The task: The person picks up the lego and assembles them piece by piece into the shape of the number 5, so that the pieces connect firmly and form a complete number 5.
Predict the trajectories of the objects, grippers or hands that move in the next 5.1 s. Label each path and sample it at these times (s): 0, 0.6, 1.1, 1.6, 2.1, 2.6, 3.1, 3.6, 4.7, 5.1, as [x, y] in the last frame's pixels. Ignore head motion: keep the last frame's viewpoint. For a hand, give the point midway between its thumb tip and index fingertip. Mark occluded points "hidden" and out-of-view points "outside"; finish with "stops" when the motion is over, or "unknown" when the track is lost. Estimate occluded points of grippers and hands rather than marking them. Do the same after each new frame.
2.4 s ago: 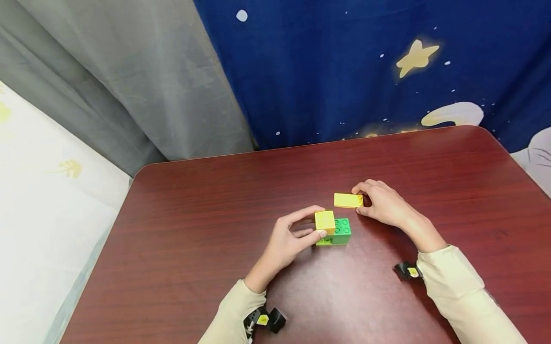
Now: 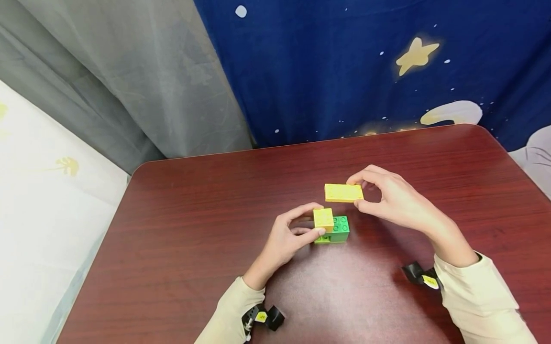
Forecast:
flat yellow lego plate: [343, 192] [342, 197] [341, 200] [338, 204] [335, 207] [335, 209] stops
right hand: [349, 195] [348, 199] [347, 202] [345, 207] [341, 210] [341, 213] stops

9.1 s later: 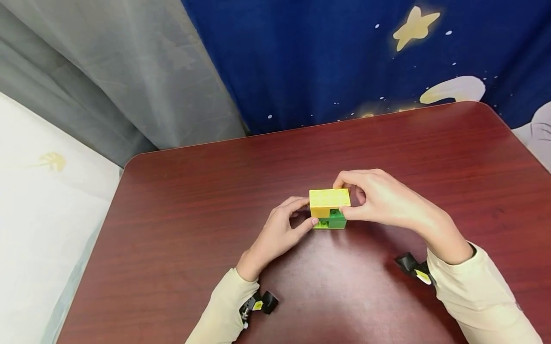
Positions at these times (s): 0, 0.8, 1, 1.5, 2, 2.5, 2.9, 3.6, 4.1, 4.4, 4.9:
flat yellow lego plate: [330, 198] [325, 188] [324, 186] [323, 183] [324, 182] [323, 186] [323, 188] [322, 192] [325, 196] [323, 198] [324, 208]
green and yellow lego assembly: [329, 218] [325, 214] [324, 214] [325, 213] [325, 214] [325, 218] [325, 219] [326, 224] [327, 227] [328, 229] [328, 235]
left hand: [313, 211] [307, 203] [306, 203] [306, 203] [306, 203] [306, 204] [306, 206] [306, 210] [313, 215] [327, 231] [328, 236]
right hand: [335, 204] [331, 192] [332, 190] [329, 187] [328, 186] [327, 189] [327, 190] [327, 194] [329, 198] [329, 201] [327, 210]

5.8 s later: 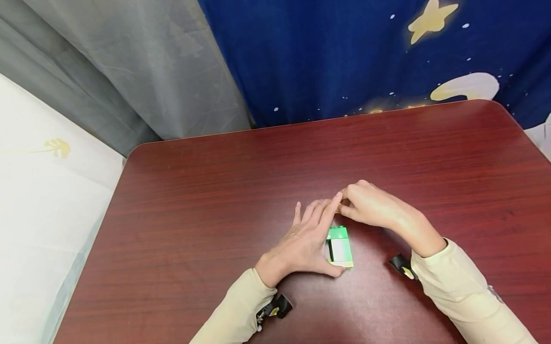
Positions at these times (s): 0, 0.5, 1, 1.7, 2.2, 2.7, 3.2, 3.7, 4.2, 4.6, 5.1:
flat yellow lego plate: [334, 210] [331, 215] [328, 220] [323, 209] [328, 206] [325, 208] [322, 211] [318, 211] [316, 212] [315, 212] [320, 211]
green and yellow lego assembly: [338, 240] [338, 240] [329, 241] [318, 237] [321, 238] [321, 239] [322, 242] [321, 241] [320, 240] [318, 240] [323, 241]
left hand: [338, 233] [336, 230] [334, 224] [300, 244] [296, 227] [304, 223] [308, 228] stops
right hand: [337, 210] [333, 213] [328, 216] [324, 215] [326, 207] [321, 210] [317, 214] [310, 230] [313, 231] [312, 230] [311, 209]

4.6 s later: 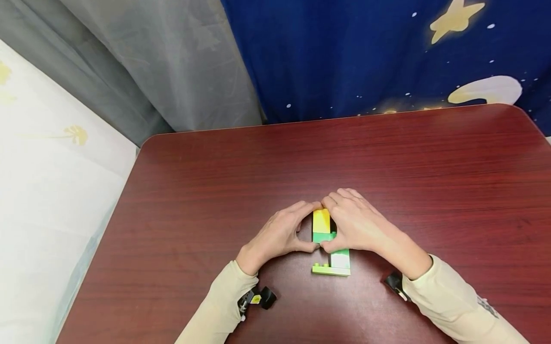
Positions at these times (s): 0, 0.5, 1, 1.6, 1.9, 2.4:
flat yellow lego plate: [325, 211] [330, 210] [327, 203] [324, 204] [325, 204] [324, 199]
green and yellow lego assembly: [327, 239] [332, 240] [329, 231] [327, 232] [326, 232] [327, 226]
left hand: [316, 226] [317, 227] [314, 220] [313, 220] [314, 220] [309, 213]
right hand: [321, 228] [321, 207] [339, 220] [334, 247] [333, 246] [333, 240]

